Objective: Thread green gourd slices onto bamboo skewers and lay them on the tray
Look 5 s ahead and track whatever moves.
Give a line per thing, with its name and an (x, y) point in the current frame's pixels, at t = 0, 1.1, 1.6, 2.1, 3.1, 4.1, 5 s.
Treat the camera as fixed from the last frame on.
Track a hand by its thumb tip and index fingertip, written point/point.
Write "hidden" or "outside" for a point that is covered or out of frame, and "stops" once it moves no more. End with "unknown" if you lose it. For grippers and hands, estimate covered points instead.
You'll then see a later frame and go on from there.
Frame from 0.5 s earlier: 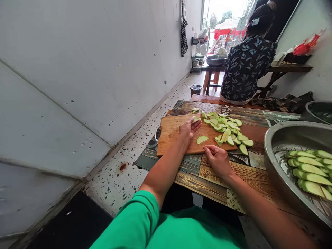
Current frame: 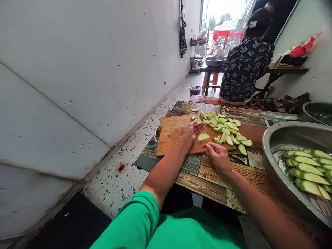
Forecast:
bamboo skewer: (205, 142) (208, 140) (223, 131) (237, 120) (213, 134) (203, 145) (203, 145)
green gourd slice: (203, 137) (207, 135) (226, 126) (238, 124) (212, 131) (200, 141) (201, 141)
green gourd slice: (199, 122) (205, 126) (226, 120) (238, 118) (210, 125) (197, 136) (197, 137)
green gourd slice: hidden hidden hidden (212, 120) (198, 120) (188, 119) (188, 120)
left hand: (196, 120)/(197, 119) (204, 123)/(204, 124) (200, 118)/(202, 119) (207, 124)/(213, 121) (195, 118)/(199, 118) (185, 118)/(187, 117) (186, 118)/(186, 118)
right hand: (206, 145)/(202, 147) (209, 143)/(204, 145) (225, 135)/(219, 136) (236, 132)/(226, 132) (214, 141)/(209, 143) (204, 149)/(202, 153) (204, 149)/(202, 153)

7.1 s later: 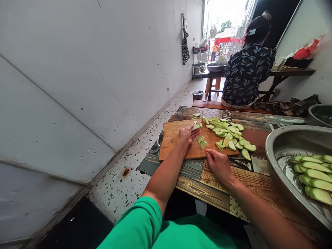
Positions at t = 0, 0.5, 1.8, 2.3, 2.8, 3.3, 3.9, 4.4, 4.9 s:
bamboo skewer: (205, 149) (208, 144) hidden (221, 138) (207, 145) (205, 148) stops
green gourd slice: (203, 145) (207, 140) hidden (221, 135) (206, 142) (204, 145) stops
green gourd slice: (201, 139) (204, 135) hidden (219, 129) (203, 136) (200, 139) stops
green gourd slice: (196, 127) (201, 128) hidden (218, 122) (199, 130) (196, 134) stops
green gourd slice: hidden hidden hidden (197, 120) (191, 125) stops
left hand: (194, 124)/(194, 125) (199, 124)/(199, 125) (211, 128)/(214, 127) (197, 122)/(196, 120) (190, 125)/(190, 122) (186, 123)/(185, 122) stops

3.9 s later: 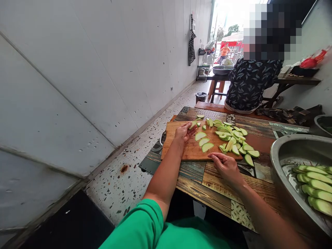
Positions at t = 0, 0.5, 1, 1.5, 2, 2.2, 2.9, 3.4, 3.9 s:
green gourd slice: (193, 124) (193, 125) (193, 125) (195, 125) (197, 126) (197, 126) (196, 126) (197, 127) (200, 127)
left hand: (191, 123)/(190, 122) (192, 123)/(191, 122) (192, 123)/(191, 123) (193, 123)/(192, 123) (196, 125)/(194, 125) (197, 125)/(195, 125) (194, 124)/(193, 125) (195, 125)/(195, 125) (198, 126)/(198, 126)

